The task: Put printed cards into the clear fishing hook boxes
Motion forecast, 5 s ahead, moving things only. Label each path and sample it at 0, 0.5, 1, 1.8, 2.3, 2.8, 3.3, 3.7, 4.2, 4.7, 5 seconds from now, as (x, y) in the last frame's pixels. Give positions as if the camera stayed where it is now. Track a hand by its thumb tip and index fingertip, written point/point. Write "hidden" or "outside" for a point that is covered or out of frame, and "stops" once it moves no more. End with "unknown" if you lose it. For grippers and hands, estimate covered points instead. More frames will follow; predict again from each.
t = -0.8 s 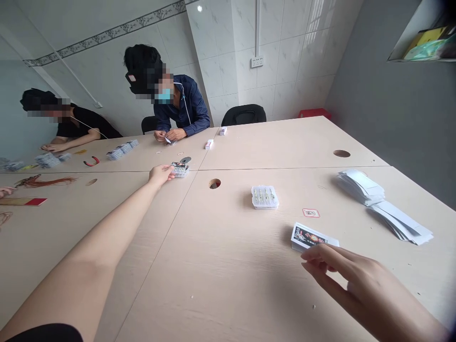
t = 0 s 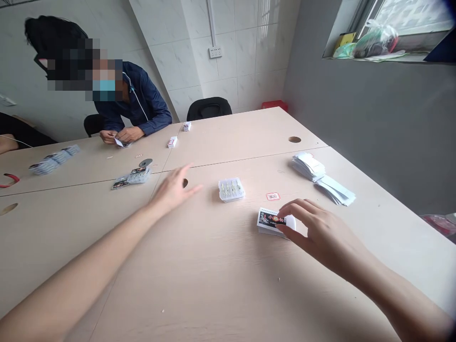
clear fishing hook box: (231, 187) (231, 185) (226, 193) (233, 261) (228, 259) stops
black printed card with white backing: (275, 219) (275, 219) (275, 219) (275, 219) (272, 218) (272, 225) (240, 246) (247, 246) (245, 242) (238, 253) (233, 259)
left hand: (200, 186)/(191, 164) (238, 196)/(232, 166) (233, 211)/(228, 170) (232, 277)/(234, 230) (234, 259)/(235, 218) (220, 249)/(227, 226) (229, 258)/(226, 270) (226, 252)/(220, 264) (224, 249)/(218, 259) (228, 261)/(222, 273) (229, 260)/(223, 274)
right hand: (283, 224)/(282, 222) (283, 235)/(284, 228) (283, 233)/(283, 224) (283, 232)/(274, 221) (284, 225)/(283, 231) (279, 228)/(279, 234) (263, 260)/(243, 252) (259, 241)/(254, 222) (259, 238)/(256, 222) (240, 270)/(235, 255) (239, 269)/(234, 269)

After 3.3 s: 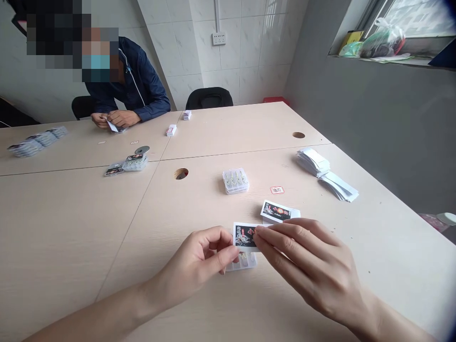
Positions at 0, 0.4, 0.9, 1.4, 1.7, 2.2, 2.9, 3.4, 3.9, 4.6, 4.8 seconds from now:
black printed card with white backing: (249, 237) (256, 236) (254, 233) (247, 244) (242, 250) (241, 253) (240, 264) (239, 266) (239, 267) (240, 262) (241, 261)
left hand: (240, 248)/(236, 261) (235, 242)/(229, 254) (234, 239)/(226, 249) (238, 251)/(232, 264) (239, 251)/(232, 265) (237, 254)/(233, 266) (236, 255)/(236, 263) (234, 259)/(232, 269) stops
right hand: (277, 251)/(256, 243) (272, 232)/(265, 213) (270, 228)/(267, 212) (251, 261)/(246, 245) (251, 260)/(245, 259) (251, 259)/(246, 266) (248, 261)/(247, 268) (247, 260)/(247, 268) (249, 260)/(246, 267) stops

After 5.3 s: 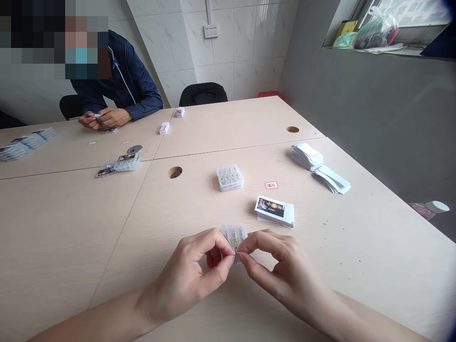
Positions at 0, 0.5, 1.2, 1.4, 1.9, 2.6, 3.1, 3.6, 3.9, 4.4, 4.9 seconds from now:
black printed card with white backing: (235, 256) (242, 237) (240, 228) (243, 228) (246, 231) (233, 243) (232, 237) (233, 232) (234, 232) (235, 228) (237, 229)
left hand: (228, 257)/(227, 268) (232, 253)/(228, 258) (225, 238)/(223, 245) (223, 237)/(220, 243) (230, 246)/(229, 249) (233, 248)/(226, 254) stops
right hand: (245, 257)/(242, 265) (248, 258)/(238, 264) (251, 244)/(254, 226) (260, 225)/(260, 223) (263, 222)/(259, 221) (236, 257)/(233, 247) (243, 248)/(239, 249) (243, 251)/(238, 252) (246, 252)/(239, 255) stops

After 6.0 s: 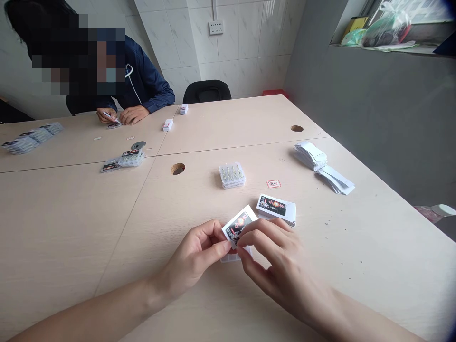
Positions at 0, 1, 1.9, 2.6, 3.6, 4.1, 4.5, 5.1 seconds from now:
left hand: (233, 241)/(226, 251) (233, 238)/(232, 242) (230, 235)/(226, 244) (228, 235)/(225, 246) (234, 242)/(231, 251) stops

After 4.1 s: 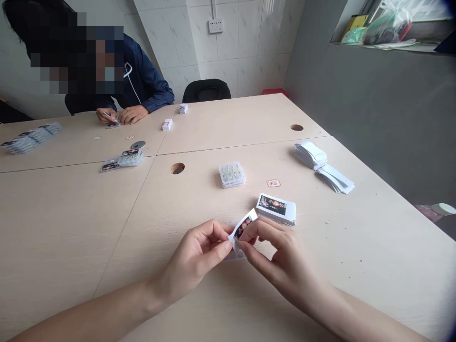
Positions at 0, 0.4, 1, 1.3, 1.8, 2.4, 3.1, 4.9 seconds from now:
black printed card with white backing: (243, 228) (242, 230) (242, 233) (240, 235) (240, 237) (237, 240) (237, 239) (270, 207)
left hand: (234, 240)/(229, 252) (233, 238)/(227, 251) (232, 237)/(227, 250) (232, 238)/(225, 249) (230, 237)/(224, 248) (229, 236)/(222, 247) (229, 236)/(221, 248) (215, 294)/(236, 278)
right hand: (246, 245)/(247, 254) (246, 242)/(246, 253) (248, 244)/(247, 253) (248, 244)/(246, 251) (246, 241)/(245, 251) (246, 241)/(246, 250) (247, 239)/(247, 249) (292, 201)/(291, 215)

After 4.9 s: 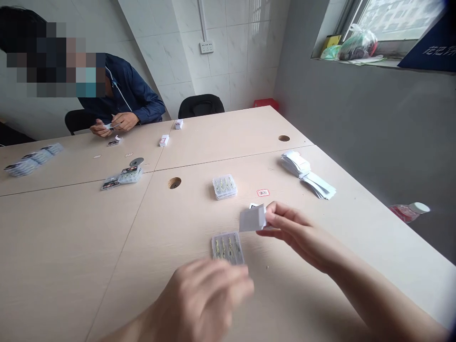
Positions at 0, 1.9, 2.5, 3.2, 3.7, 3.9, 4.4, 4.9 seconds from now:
black printed card with white backing: (253, 219) (309, 177) (310, 177) (310, 176) (306, 177) (304, 178) (303, 179) (287, 188)
stack of printed cards: (261, 208) (273, 221) (270, 211) (269, 206) (263, 195) stops
left hand: (211, 302)/(230, 285) (276, 233)/(275, 221) (267, 216)/(274, 201) (263, 207)/(277, 197) (264, 193)/(268, 188) (267, 204)/(268, 181) (235, 189)/(229, 159) (234, 196)/(229, 166)
right hand: (270, 213)/(270, 225) (320, 174)/(319, 184) (320, 174)/(319, 184) (320, 174)/(318, 184) (316, 175)/(314, 184) (314, 177)/(311, 186) (313, 177)/(312, 186) (297, 185)/(296, 196)

